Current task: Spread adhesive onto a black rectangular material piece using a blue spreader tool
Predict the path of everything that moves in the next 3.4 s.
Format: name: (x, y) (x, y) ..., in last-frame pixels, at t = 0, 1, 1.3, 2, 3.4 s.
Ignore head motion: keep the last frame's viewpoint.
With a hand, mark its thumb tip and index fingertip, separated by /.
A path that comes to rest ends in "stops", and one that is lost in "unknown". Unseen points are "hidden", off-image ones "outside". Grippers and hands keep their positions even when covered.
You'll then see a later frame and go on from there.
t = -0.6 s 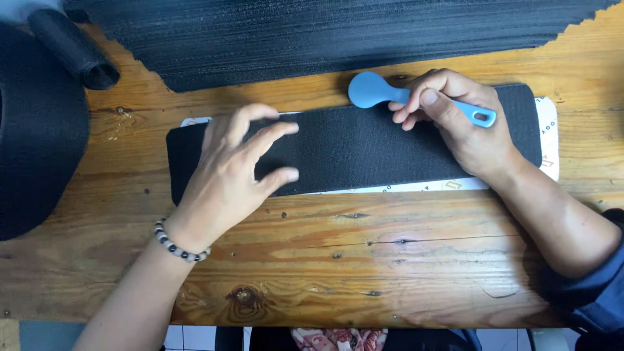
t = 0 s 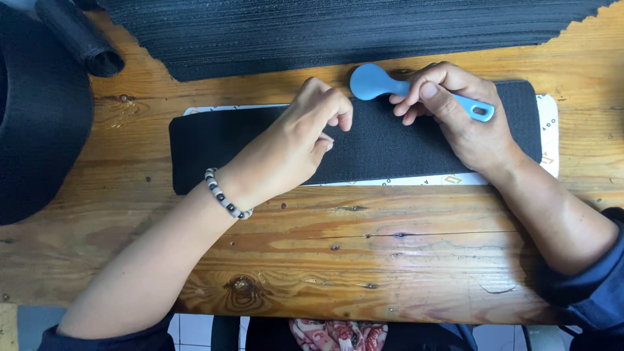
left hand: (309, 140)/(338, 132) (318, 139)/(348, 107) (321, 143)/(325, 115) (322, 141)/(343, 119) (306, 141)/(326, 124)

